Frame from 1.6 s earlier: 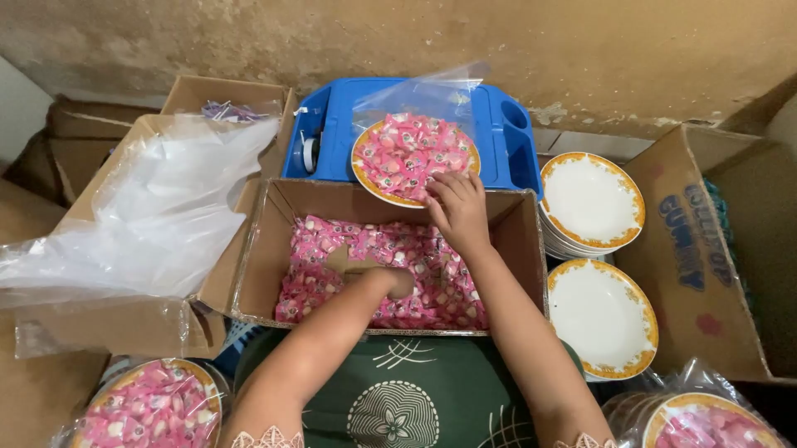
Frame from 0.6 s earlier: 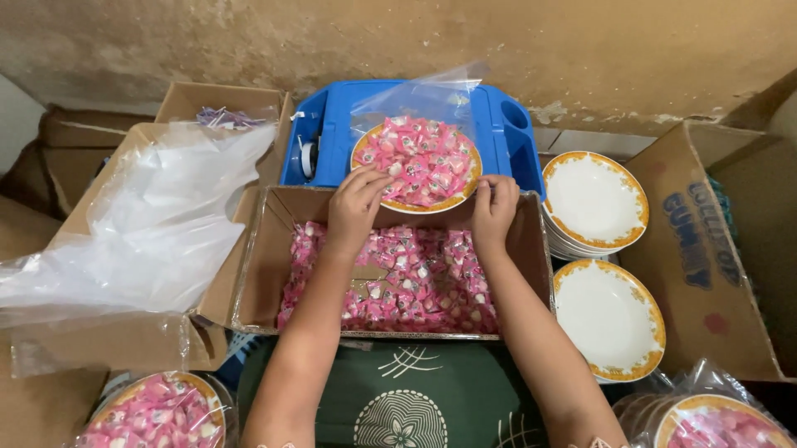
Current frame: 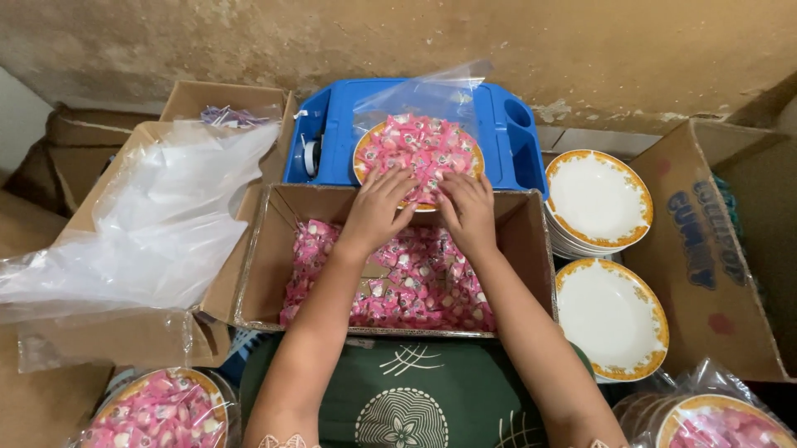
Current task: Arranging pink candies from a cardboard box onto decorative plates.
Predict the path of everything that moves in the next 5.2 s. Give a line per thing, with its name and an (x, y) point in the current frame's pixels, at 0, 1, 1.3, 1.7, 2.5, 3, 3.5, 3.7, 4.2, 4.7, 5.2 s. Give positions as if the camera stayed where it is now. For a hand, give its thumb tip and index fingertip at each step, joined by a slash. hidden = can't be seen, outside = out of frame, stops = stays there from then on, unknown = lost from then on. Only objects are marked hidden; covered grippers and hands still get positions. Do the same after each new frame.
pink wrapped candy: hidden hidden hidden hidden hidden hidden hidden hidden (418, 274) (444, 206) (445, 187)
pink wrapped candy: hidden hidden hidden hidden hidden hidden hidden hidden hidden (406, 263) (423, 253)
left hand: (419, 204)/(419, 180) (345, 188)/(330, 155) (360, 186)/(336, 153) (364, 184)/(344, 162) (398, 324)/(395, 295) (395, 267)/(401, 264) (369, 312)/(376, 300) (384, 318)/(380, 306) (401, 276)/(387, 284) (406, 276)/(397, 278) (401, 274)/(397, 274)
right hand: (438, 196)/(438, 184) (470, 183)/(489, 164) (467, 186)/(475, 165) (463, 193)/(474, 171) (438, 331)/(423, 296) (424, 291)/(417, 283) (444, 328)/(437, 321) (446, 329)/(434, 322) (422, 298)/(416, 279) (446, 204)/(450, 190) (456, 196)/(444, 185)

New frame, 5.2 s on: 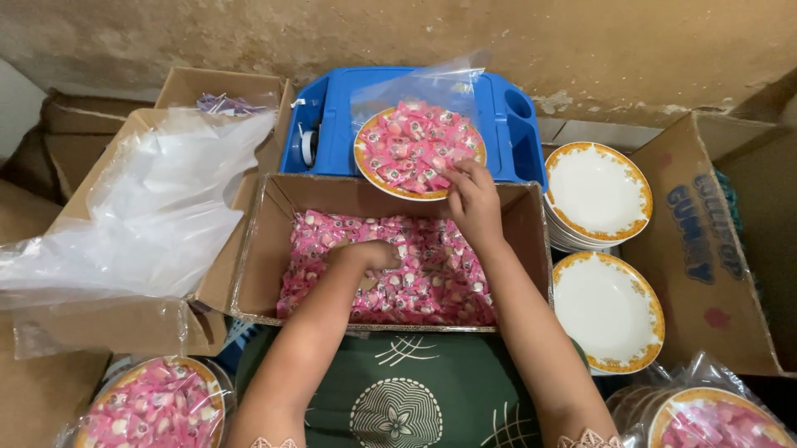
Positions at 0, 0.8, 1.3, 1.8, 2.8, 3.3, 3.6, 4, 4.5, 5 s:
pink wrapped candy: (420, 243) (462, 216) (436, 170) hidden hidden hidden hidden hidden hidden hidden
pink wrapped candy: hidden hidden hidden hidden hidden (405, 268) (415, 236) (412, 200) (409, 175) hidden
left hand: (397, 264)/(394, 264) (463, 223)/(468, 202) (435, 187)/(439, 168) (426, 198)/(419, 171) (395, 314)/(383, 299) (395, 278)/(406, 274) (413, 229)/(423, 227) (408, 201)/(407, 174) (400, 193)/(418, 177) (420, 200)/(417, 176)
right hand: (454, 185)/(442, 174) (461, 174)/(462, 151) (448, 177)/(447, 158) (438, 188)/(442, 171) (433, 295)/(426, 264) (440, 317)/(430, 302) (443, 312)/(430, 300) (446, 304)/(415, 271) (451, 304)/(421, 267) (422, 259)/(411, 253)

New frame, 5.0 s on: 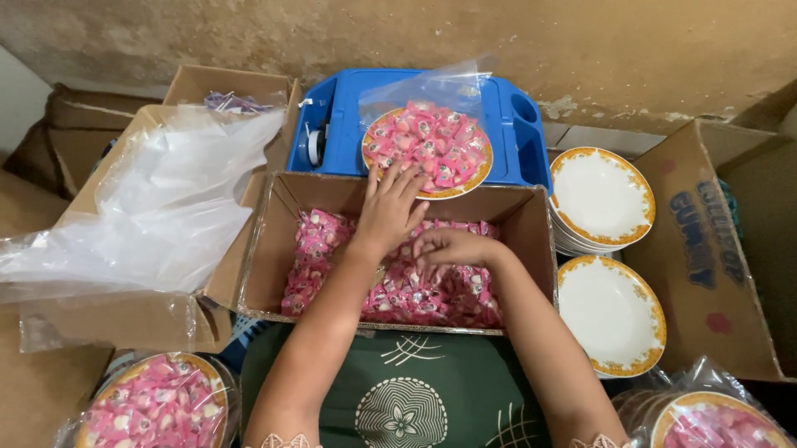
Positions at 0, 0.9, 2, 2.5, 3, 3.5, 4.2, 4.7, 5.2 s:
gold-rimmed plate of pink candies: (426, 152) (426, 152) (428, 154) (440, 147) (445, 148) (451, 144) (461, 139) (467, 137) (479, 134)
clear plastic bag: (425, 92) (425, 92) (426, 96) (432, 104) (437, 110) (444, 119) (456, 130) (466, 141) (480, 158)
left hand: (428, 203)/(425, 179) (422, 199)/(414, 166) (371, 169)/(367, 160) (384, 175)/(386, 169) (388, 181)/(389, 174) (397, 188)/(396, 183) (417, 198)/(417, 195) (433, 211)/(433, 209) (447, 227)/(446, 224)
right hand: (428, 262)/(417, 255) (443, 193)/(438, 184) (473, 180)/(481, 168) (486, 181)/(496, 167) (487, 180)/(498, 168) (491, 179)/(504, 167) (497, 177)/(512, 166) (501, 176)/(516, 166) (509, 173)/(526, 166)

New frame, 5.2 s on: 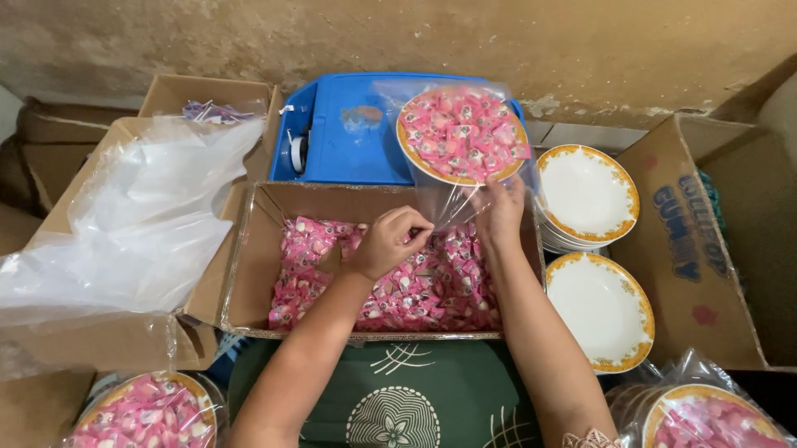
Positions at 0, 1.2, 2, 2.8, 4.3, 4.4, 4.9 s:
gold-rimmed plate of pink candies: (462, 134) (455, 139) (445, 142) (444, 144) (426, 153) (427, 153) (420, 154)
clear plastic bag: (463, 159) (467, 185) (457, 188) (458, 191) (441, 198) (442, 198) (420, 195)
left hand: (432, 231)/(431, 228) (389, 195)/(389, 188) (404, 200)/(410, 204) (404, 203)/(407, 210) (382, 194)/(383, 209) (382, 194)/(382, 209) (361, 196)/(365, 204)
right hand: (494, 172)/(511, 165) (484, 174)/(502, 165) (478, 176)/(496, 166) (477, 176)/(494, 166) (460, 187)/(476, 177) (461, 188)/(476, 176) (461, 263)/(458, 221)

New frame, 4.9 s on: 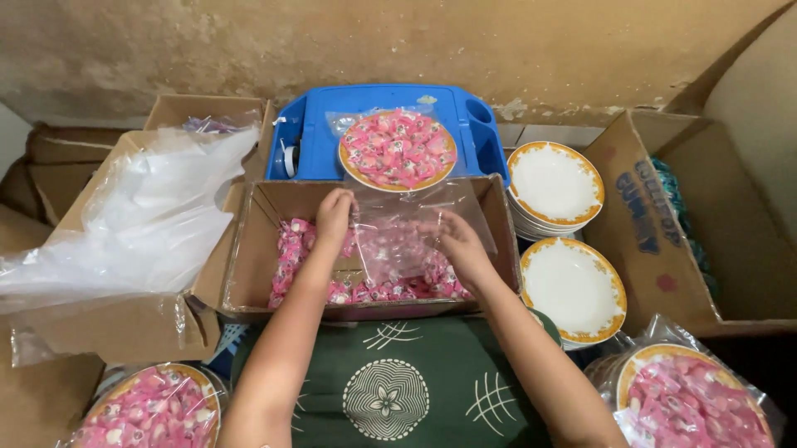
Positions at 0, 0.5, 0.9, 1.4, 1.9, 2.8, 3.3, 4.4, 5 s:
gold-rimmed plate of pink candies: (397, 151) (397, 151) (397, 151) (403, 161) (407, 169) (400, 170) (399, 167) (193, 288) outside
clear plastic bag: (405, 190) (410, 201) (411, 200) (405, 198) (407, 192) (401, 181) (400, 177) (201, 287) outside
left hand: (352, 193)/(356, 201) (339, 203)/(351, 209) (352, 201)/(356, 208) (346, 208)/(346, 211) (343, 216)/(345, 222) (343, 221)/(344, 221) (346, 228)/(354, 225) (176, 314)/(184, 287) outside
right hand: (442, 244)/(437, 208) (517, 213)/(512, 211) (476, 189)/(476, 203) (474, 204)/(475, 207) (481, 211)/(480, 214) (439, 205)/(452, 206) (427, 193)/(430, 190) (309, 316)/(309, 277) (113, 414)/(114, 404)

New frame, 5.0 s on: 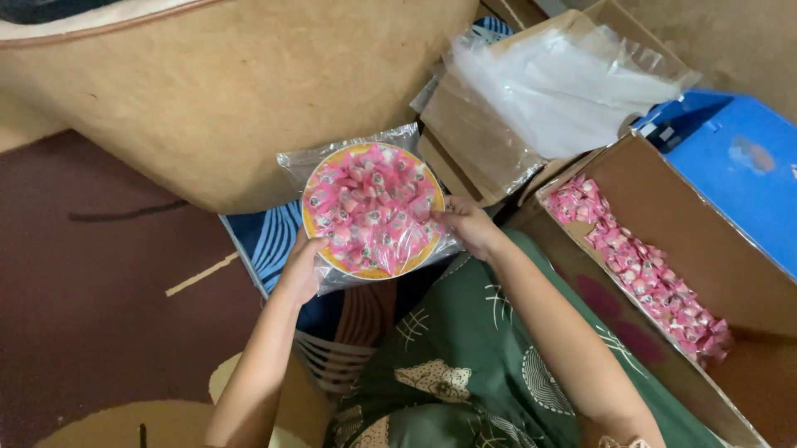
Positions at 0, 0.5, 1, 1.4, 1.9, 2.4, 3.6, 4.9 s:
gold-rimmed plate of pink candies: (372, 209) (368, 220) (380, 217) (249, 300) stops
clear plastic bag: (372, 212) (369, 222) (378, 219) (247, 298) stops
empty gold-rimmed white plate: outside outside outside outside outside outside (664, 143) (676, 178)
left hand: (328, 237)/(320, 215) (327, 247)/(326, 237) (339, 229)/(313, 200) (356, 226)/(353, 204) (465, 201)/(473, 182) (609, 143)/(595, 145) (636, 144)/(606, 146) (663, 168)/(638, 157)
right hand: (435, 213)/(431, 207) (417, 223)/(420, 219) (420, 229)/(426, 207) (478, 238)/(474, 222) (625, 174)/(630, 159) (674, 166)/(681, 161) (725, 165)/(741, 164) (742, 218)/(749, 219)

